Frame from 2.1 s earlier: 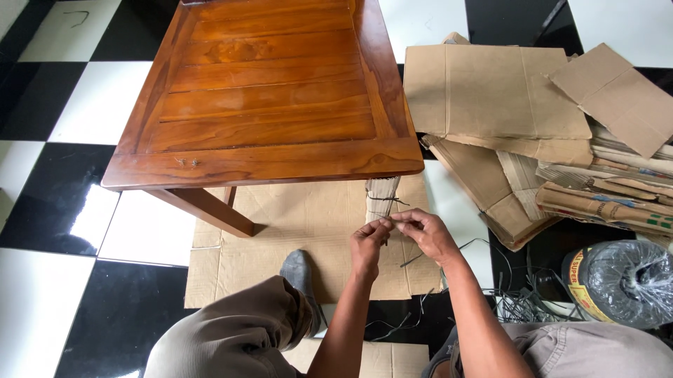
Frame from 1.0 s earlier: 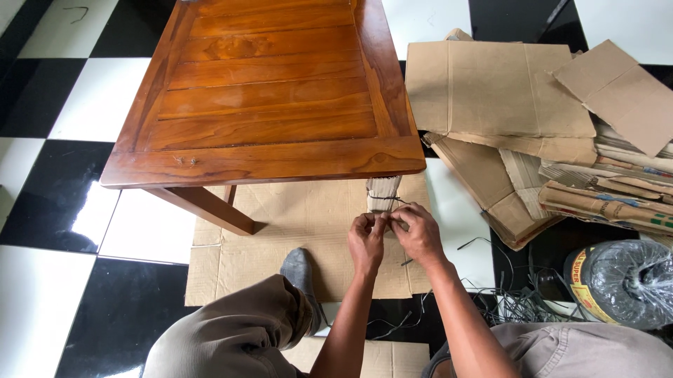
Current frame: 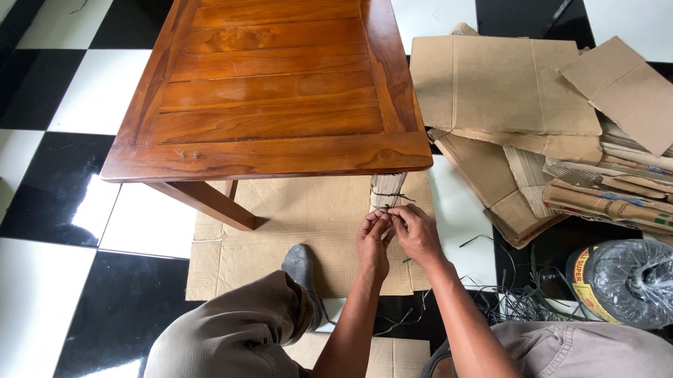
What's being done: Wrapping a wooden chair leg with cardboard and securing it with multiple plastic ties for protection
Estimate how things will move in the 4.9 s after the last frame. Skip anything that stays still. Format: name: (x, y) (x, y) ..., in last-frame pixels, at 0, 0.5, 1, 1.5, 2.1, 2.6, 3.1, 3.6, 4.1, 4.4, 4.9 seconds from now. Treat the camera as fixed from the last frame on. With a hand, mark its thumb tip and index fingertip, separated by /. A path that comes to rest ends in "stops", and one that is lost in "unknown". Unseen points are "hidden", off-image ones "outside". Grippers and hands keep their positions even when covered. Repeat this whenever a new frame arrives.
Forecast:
left hand: (387, 217)/(384, 211) (393, 221)/(389, 208) (391, 222)/(388, 221) (381, 218)/(382, 221) (389, 228)/(395, 223) (384, 228)/(392, 228) (383, 220)/(387, 218) (391, 222)/(395, 217) (394, 225)/(400, 224) (391, 225)/(394, 222) (393, 227)/(392, 225)
right hand: (392, 216)/(388, 213) (390, 217)/(388, 215) (393, 220)/(390, 218) (402, 212)/(403, 210) (402, 210)/(405, 210) (400, 212)/(402, 211) (400, 214)/(401, 215) (393, 227)/(392, 226) (389, 216)/(394, 216) (396, 212)/(397, 214) (390, 217)/(388, 211)

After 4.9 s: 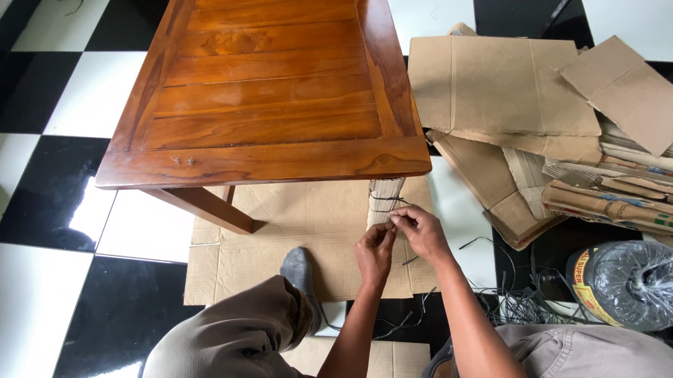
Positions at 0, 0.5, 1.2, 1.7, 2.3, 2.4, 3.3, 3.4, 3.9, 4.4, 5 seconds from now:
left hand: (393, 229)/(393, 227) (387, 223)/(388, 223) (386, 215)/(390, 218) (384, 217)/(389, 220) (385, 215)/(389, 219) stops

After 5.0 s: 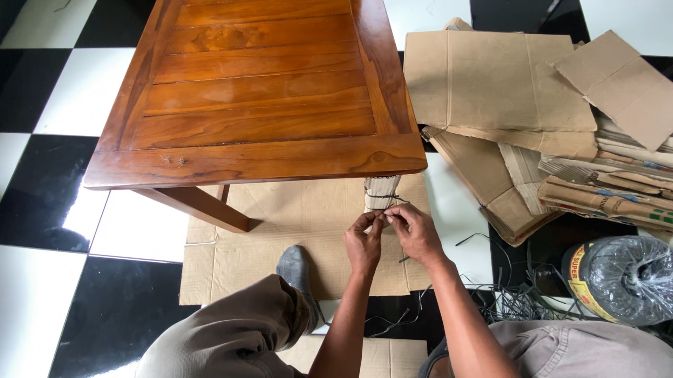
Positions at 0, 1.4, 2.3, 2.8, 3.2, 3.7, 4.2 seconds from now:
left hand: (382, 218)/(383, 214) (381, 215)/(381, 214) (389, 208)/(387, 209) (388, 208)/(387, 206) (386, 206)/(386, 206) (384, 211)/(383, 216) (395, 242)/(395, 245)
right hand: (390, 216)/(387, 215) (397, 210)/(399, 208) (397, 214)/(396, 214) (394, 218)/(390, 222) (396, 220)/(393, 228) (408, 234)/(409, 239) (465, 263)/(464, 263)

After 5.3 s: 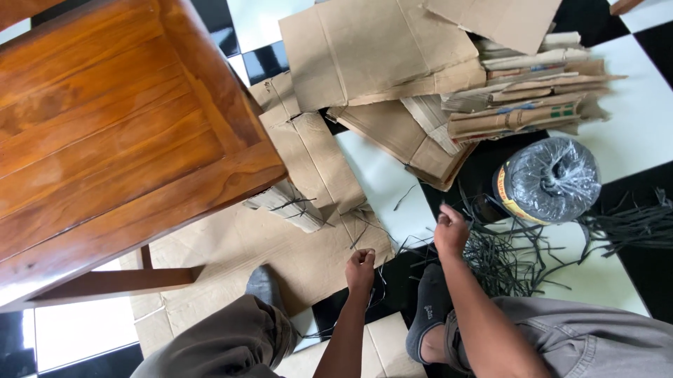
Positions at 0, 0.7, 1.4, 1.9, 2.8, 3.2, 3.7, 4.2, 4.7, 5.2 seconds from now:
black plastic tie: (443, 208) (343, 247) (324, 245) (328, 244) (334, 220) (321, 210) (305, 219) (292, 224) (316, 226) (314, 226)
left hand: (373, 253)/(373, 254) (338, 243)/(342, 242) (331, 244)/(331, 249) (316, 242)/(318, 247) (272, 218)/(276, 221) (288, 213)/(293, 204) (285, 206)/(290, 213) (283, 228)/(289, 230) (303, 232)/(302, 234) (318, 228)/(318, 230)
right hand: (441, 218)/(438, 208) (345, 250)/(343, 245) (328, 241)/(321, 240) (340, 242)/(341, 248) (361, 204)/(365, 207) (317, 196)/(318, 197) (316, 205)/(329, 209) (327, 206)/(323, 207) (325, 222)/(328, 229) (324, 239)/(325, 241)

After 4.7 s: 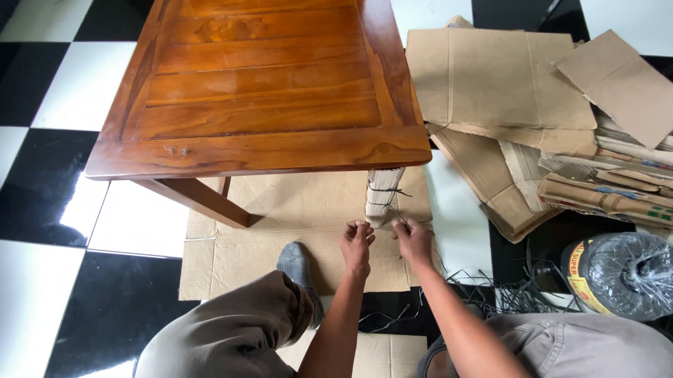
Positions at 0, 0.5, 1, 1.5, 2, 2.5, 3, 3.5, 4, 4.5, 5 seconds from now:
left hand: (368, 223)/(366, 225) (385, 226)/(383, 227) (387, 231)/(385, 231) (387, 240)/(390, 235) (385, 235)/(384, 233) (379, 226)/(380, 228) (374, 222)/(380, 220) (382, 227)/(382, 221) (385, 230)/(382, 222) (381, 228)/(379, 230) (375, 228)/(375, 233)
right hand: (392, 223)/(392, 231) (387, 238)/(387, 240) (398, 227)/(394, 230) (384, 225)/(387, 224) (389, 228)/(385, 225) (391, 230)/(384, 226) (388, 225)/(386, 225) (387, 227)/(384, 223) (389, 227)/(383, 224) (395, 226)/(395, 224) (400, 217)/(401, 218)

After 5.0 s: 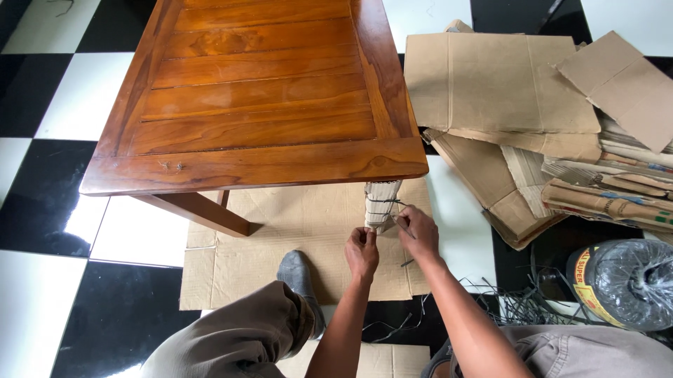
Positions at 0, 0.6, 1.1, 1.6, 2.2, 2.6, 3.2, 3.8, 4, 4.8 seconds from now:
left hand: (373, 231)/(374, 236) (381, 234)/(382, 239) (390, 234)/(390, 236) (390, 239)/(389, 239) (384, 244)/(385, 239) (383, 242)/(384, 240) (378, 228)/(383, 229) stops
right hand: (399, 220)/(400, 220) (398, 215)/(399, 215) (387, 236)/(389, 240) (388, 227)/(390, 234) (384, 228)/(382, 225) (390, 230)/(384, 226) stops

